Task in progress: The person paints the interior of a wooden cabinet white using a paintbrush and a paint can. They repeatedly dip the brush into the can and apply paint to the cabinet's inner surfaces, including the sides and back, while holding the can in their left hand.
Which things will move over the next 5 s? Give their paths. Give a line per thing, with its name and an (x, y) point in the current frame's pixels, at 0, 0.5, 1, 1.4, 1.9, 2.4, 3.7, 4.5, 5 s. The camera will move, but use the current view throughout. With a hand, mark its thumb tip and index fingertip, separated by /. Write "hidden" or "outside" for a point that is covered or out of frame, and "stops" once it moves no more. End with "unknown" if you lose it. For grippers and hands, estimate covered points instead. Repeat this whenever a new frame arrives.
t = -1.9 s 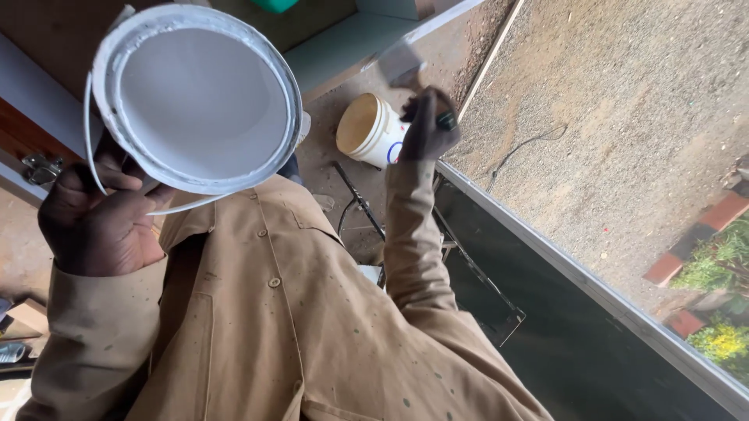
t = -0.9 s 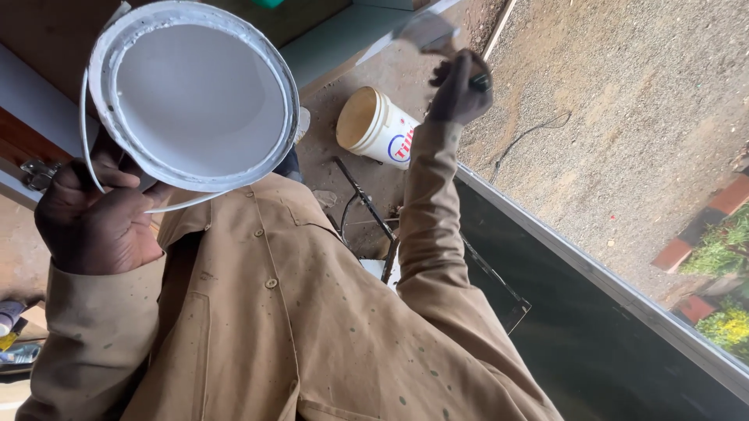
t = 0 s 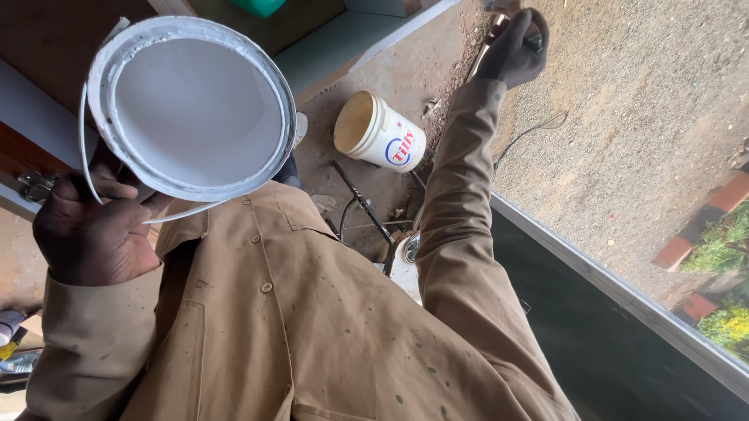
open can of white paint: (192, 108) (189, 93) (186, 91) (188, 94) (170, 114) (148, 158) outside outside (95, 198)
wooden-handled paintbrush: (503, 14) (389, 89) (397, 89) (382, 87) (400, 73) (352, 102) (308, 122) (308, 142) (88, 292)
left hand: (145, 213)/(123, 203) (140, 198)/(118, 185) (131, 193)/(113, 182) (131, 195)/(113, 189) (124, 222)/(104, 211) (126, 264)/(101, 260) outside outside (48, 276)/(34, 266)
right hand: (523, 12)/(525, 9) (409, 103)/(401, 100) (414, 109)/(412, 103) (396, 102)/(395, 98) (416, 85)/(413, 83) (374, 103)/(369, 103) (332, 126)/(329, 121) (339, 161)/(338, 151) (79, 290)/(95, 285)

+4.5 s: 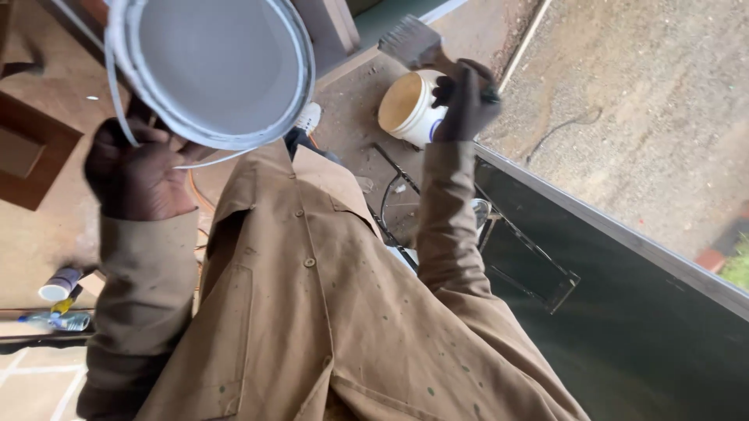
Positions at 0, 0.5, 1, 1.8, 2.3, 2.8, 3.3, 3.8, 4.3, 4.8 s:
open can of white paint: (211, 58) (271, 78) (174, 97) (232, 51) (261, 42) (246, 43) (225, 40) (212, 42) (191, 50) (152, 57)
wooden-handled paintbrush: (431, 55) (311, 112) (207, 96) (277, 95) (339, 120) (433, 85) (463, 53) (432, 55) (375, 81) (481, 54)
left hand: (178, 154)/(151, 143) (223, 146)/(214, 135) (130, 156)/(133, 148) (175, 99)/(174, 87) (185, 92)/(186, 83) (170, 92)/(158, 77) (149, 102)/(136, 84) (135, 112)/(120, 94) (113, 124)/(96, 106) (66, 143)/(50, 125)
right hand: (454, 75)/(458, 62) (308, 107)/(316, 108) (204, 88)/(202, 81) (308, 115)/(312, 108) (378, 136)/(365, 124) (454, 105)/(455, 107) (472, 71)/(471, 68) (455, 64)/(445, 61) (394, 94)/(387, 93) (485, 44)/(470, 44)

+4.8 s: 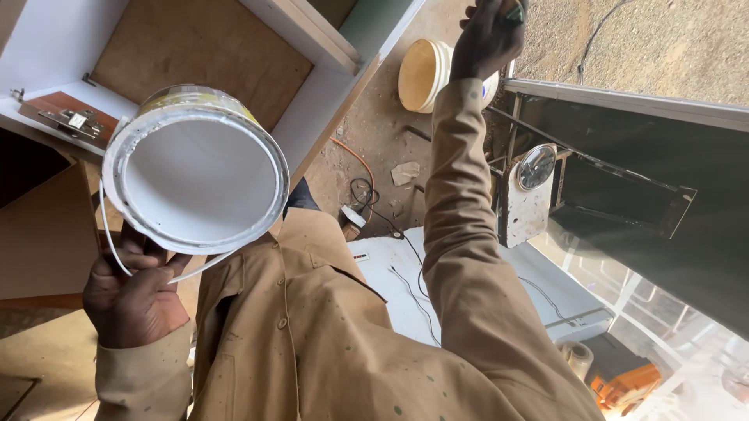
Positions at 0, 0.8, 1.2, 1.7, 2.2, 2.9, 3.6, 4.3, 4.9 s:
open can of white paint: (197, 173) (202, 161) (209, 166) (198, 179) (189, 192) (191, 210) (156, 224) (148, 229) (158, 234)
wooden-handled paintbrush: (503, 7) (406, 82) (407, 83) (372, 127) (357, 141) (343, 154) (341, 163) (378, 124) (337, 171)
left hand: (167, 278)/(150, 271) (172, 266)/(151, 257) (176, 270)/(154, 261) (170, 284)/(150, 279) (166, 301)/(142, 297) (175, 317)/(151, 313) (118, 322)/(97, 321) (112, 328)/(87, 329) (120, 333)/(98, 333)
right hand: outside/(486, 1) (423, 93)/(413, 91) (430, 84)/(422, 86) (392, 128)/(388, 129) (373, 148)/(366, 152) (361, 160)/(356, 161) (358, 168)/(355, 166) (396, 141)/(399, 133) (351, 179)/(347, 179)

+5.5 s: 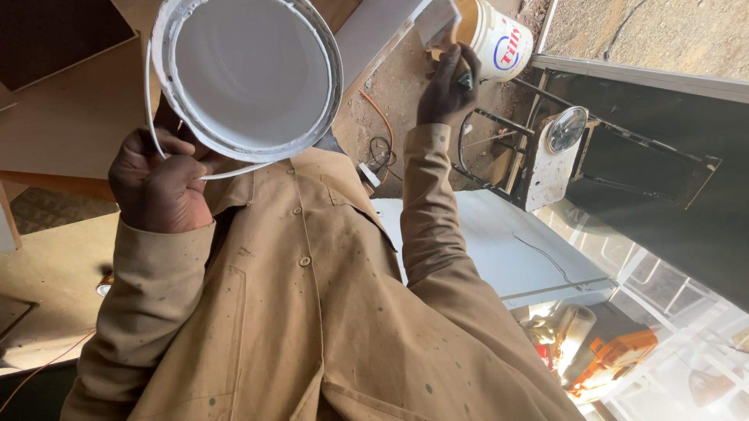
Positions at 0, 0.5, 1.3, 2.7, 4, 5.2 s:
open can of white paint: (247, 70) (275, 78) (255, 119) (207, 65) (201, 64) (181, 88)
wooden-handled paintbrush: (446, 35) (456, 97) (253, 141) (409, 113) (439, 43) (458, 18)
left hand: (197, 168)/(181, 160) (221, 162)/(217, 143) (207, 186)/(206, 182) (170, 156)/(155, 138) (162, 159)/(147, 146) (152, 187)/(132, 177)
right hand: (455, 53)/(453, 46) (503, 128)/(505, 123) (264, 140)/(272, 131) (431, 131)/(434, 128) (457, 49)/(448, 49) (480, 25)/(464, 29)

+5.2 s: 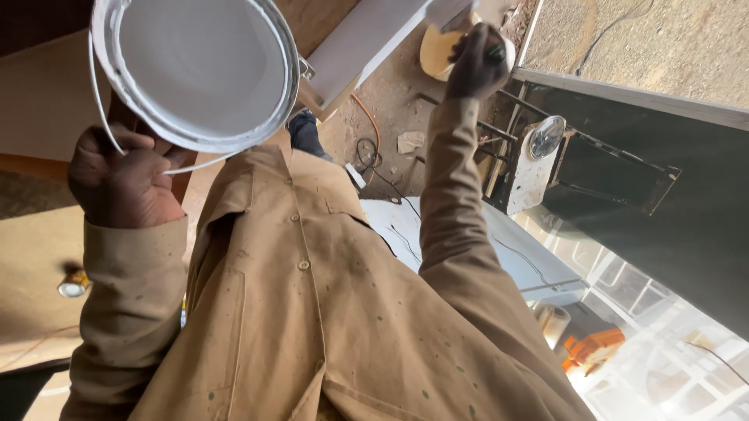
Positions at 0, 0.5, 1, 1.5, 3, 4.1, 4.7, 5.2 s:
open can of white paint: (197, 64) (194, 73) (180, 76) (174, 86) (203, 184) (177, 184) (184, 181) (187, 179)
wooden-handled paintbrush: (462, 20) (406, 72) (360, 115) (391, 87) (348, 129) (359, 132) (353, 130) (333, 153)
left hand: (160, 164)/(140, 152) (158, 182)/(139, 169) (138, 179)/(117, 168) (119, 174)/(107, 168) (183, 267)/(167, 261) (154, 270)/(135, 265) (156, 266)/(140, 260) (158, 266)/(142, 261)
right hand: (483, 28)/(467, 31) (431, 71)/(414, 84) (375, 120)/(368, 122) (403, 101)/(398, 98) (362, 139)/(358, 135) (374, 148)/(369, 143) (369, 136)/(364, 133) (345, 157)/(342, 157)

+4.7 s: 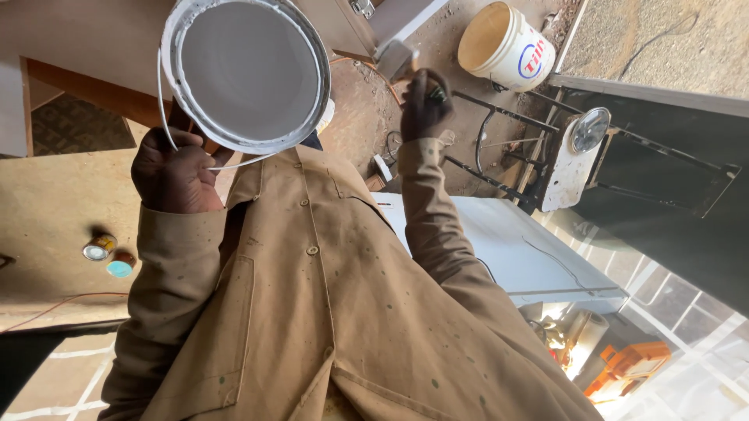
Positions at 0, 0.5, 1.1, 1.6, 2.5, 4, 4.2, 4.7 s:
open can of white paint: (246, 72) (249, 71) (241, 75) (232, 76) (232, 57) (291, 71) (296, 71) (296, 78)
wooden-handled paintbrush: (407, 68) (386, 87) (408, 69) (399, 71) (450, 28) (323, 75) (328, 69) (327, 79)
left hand: (206, 161)/(192, 149) (208, 161)/(193, 149) (203, 166)/(188, 155) (199, 167)/(184, 155) (189, 146)/(174, 134) (255, 139)/(255, 132) (262, 141)/(262, 133) (261, 138)/(261, 132)
right hand: (423, 74)/(418, 74) (398, 91)/(394, 92) (423, 70)/(419, 71) (420, 65)/(415, 66) (472, 14)/(459, 30) (354, 66)/(351, 64) (373, 69)/(360, 67) (373, 77)/(368, 68)

